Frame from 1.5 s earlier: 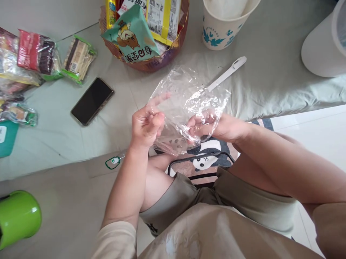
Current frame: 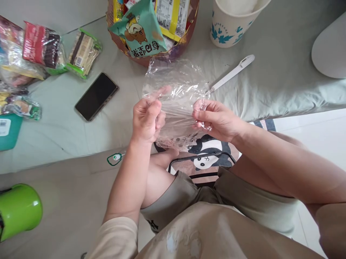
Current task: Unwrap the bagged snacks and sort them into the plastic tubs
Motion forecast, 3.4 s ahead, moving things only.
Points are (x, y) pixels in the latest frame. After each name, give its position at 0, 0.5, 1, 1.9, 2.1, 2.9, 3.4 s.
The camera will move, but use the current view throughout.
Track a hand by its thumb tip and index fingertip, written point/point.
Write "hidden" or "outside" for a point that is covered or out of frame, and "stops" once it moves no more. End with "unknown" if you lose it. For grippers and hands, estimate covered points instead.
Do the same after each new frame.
clear plastic bag: (176, 104) (177, 112) (178, 111) (170, 109) (168, 109) (172, 108) (171, 108)
left hand: (159, 99)/(158, 114) (162, 98)/(159, 112) (162, 98)/(157, 111) (153, 96)/(152, 108) (151, 96)/(151, 107) (156, 98)/(153, 111) (152, 95)/(153, 111)
right hand: (190, 115)/(195, 113) (190, 114)/(204, 115) (193, 107)/(202, 111) (196, 109)/(195, 111) (200, 107)/(203, 110) (193, 117)/(199, 113) (196, 105)/(201, 109)

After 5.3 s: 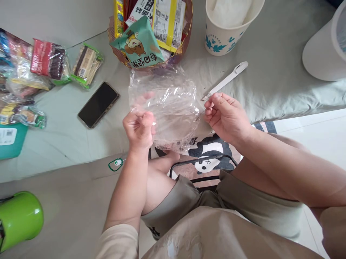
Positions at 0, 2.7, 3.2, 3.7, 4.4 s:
right hand: (209, 93)/(210, 105) (190, 117)/(195, 108) (191, 119)/(205, 120) (206, 107)/(210, 101) (197, 111)/(207, 116)

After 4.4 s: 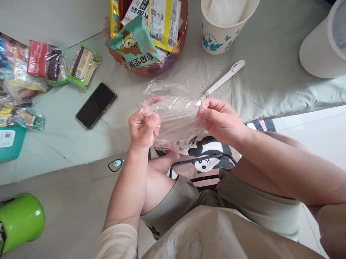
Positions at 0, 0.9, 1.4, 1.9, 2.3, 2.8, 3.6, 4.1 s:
clear plastic bag: (174, 115) (174, 117) (175, 116) (175, 119) (164, 113) (154, 113) (157, 108) (160, 111)
left hand: (156, 113)/(152, 127) (161, 116)/(159, 126) (161, 110)/(160, 120) (161, 108)/(157, 120) (137, 97)/(140, 110) (122, 98)/(134, 103) (112, 97)/(124, 104) (134, 99)/(152, 104)
right hand: (194, 111)/(203, 115) (195, 103)/(202, 114) (191, 108)/(194, 107) (192, 105)/(201, 122) (188, 117)/(185, 115) (178, 132)/(181, 138) (191, 123)/(201, 129) (194, 116)/(191, 94)

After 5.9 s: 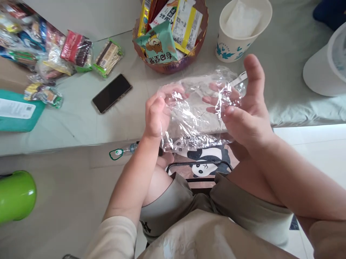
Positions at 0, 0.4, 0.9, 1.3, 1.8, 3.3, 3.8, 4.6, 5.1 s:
clear plastic bag: (199, 112) (184, 105) (180, 111) (179, 108) (191, 120) (191, 99) (190, 103) (185, 104) (185, 112)
left hand: (163, 90)/(181, 93) (153, 72)/(174, 84) (164, 97)/(168, 97) (166, 104)/(168, 97) (175, 108)/(180, 102) (171, 96)/(165, 102) (183, 106)/(183, 107) (157, 81)/(170, 96) (171, 102)/(167, 107)
right hand: (220, 113)/(243, 58) (204, 99)/(222, 56) (190, 107)/(203, 72) (189, 117)/(194, 81) (228, 79)/(222, 71) (200, 103)/(205, 104) (196, 106)/(202, 106) (196, 106)/(204, 107) (195, 113)/(201, 112)

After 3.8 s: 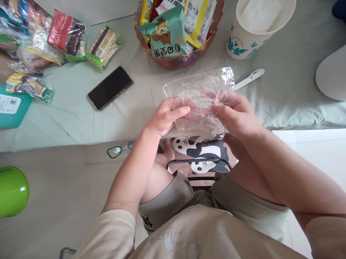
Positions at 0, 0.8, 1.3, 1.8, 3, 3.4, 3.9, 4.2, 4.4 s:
clear plastic bag: (200, 103) (193, 103) (192, 112) (192, 110) (195, 107) (194, 108) (195, 105) (200, 96) (198, 101)
left hand: (194, 107)/(191, 106) (164, 77)/(176, 94) (178, 100)/(173, 105) (169, 92)/(168, 99) (175, 105)/(171, 94) (172, 99)/(170, 91) (158, 90)/(159, 90) (158, 80)/(179, 91) (180, 93)/(187, 97)
right hand: (206, 107)/(212, 107) (204, 106)/(213, 108) (203, 113)/(210, 113) (206, 113)/(213, 114) (209, 110)/(217, 110) (208, 111)/(216, 110) (208, 105)/(222, 107) (212, 99)/(223, 104) (211, 102)/(218, 104)

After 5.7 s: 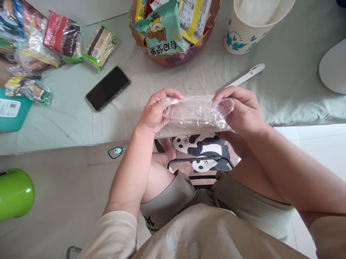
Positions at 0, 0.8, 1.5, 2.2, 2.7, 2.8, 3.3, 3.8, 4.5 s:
clear plastic bag: (197, 112) (195, 113) (198, 118) (196, 112) (202, 102) (200, 104) outside hidden hidden
left hand: (179, 97)/(177, 100) (181, 108)/(180, 88) (201, 121)/(206, 106) (198, 110)/(196, 97) (202, 111)/(197, 102) (204, 113)/(197, 104) (195, 92)/(192, 98) (199, 93)/(193, 98) (169, 88)/(169, 94)
right hand: (217, 98)/(214, 103) (233, 81)/(226, 80) (191, 124)/(198, 126) (198, 113)/(201, 104) (200, 107)/(203, 104) (201, 106)/(204, 104) outside (245, 32)/(249, 28) (239, 31)/(236, 20)

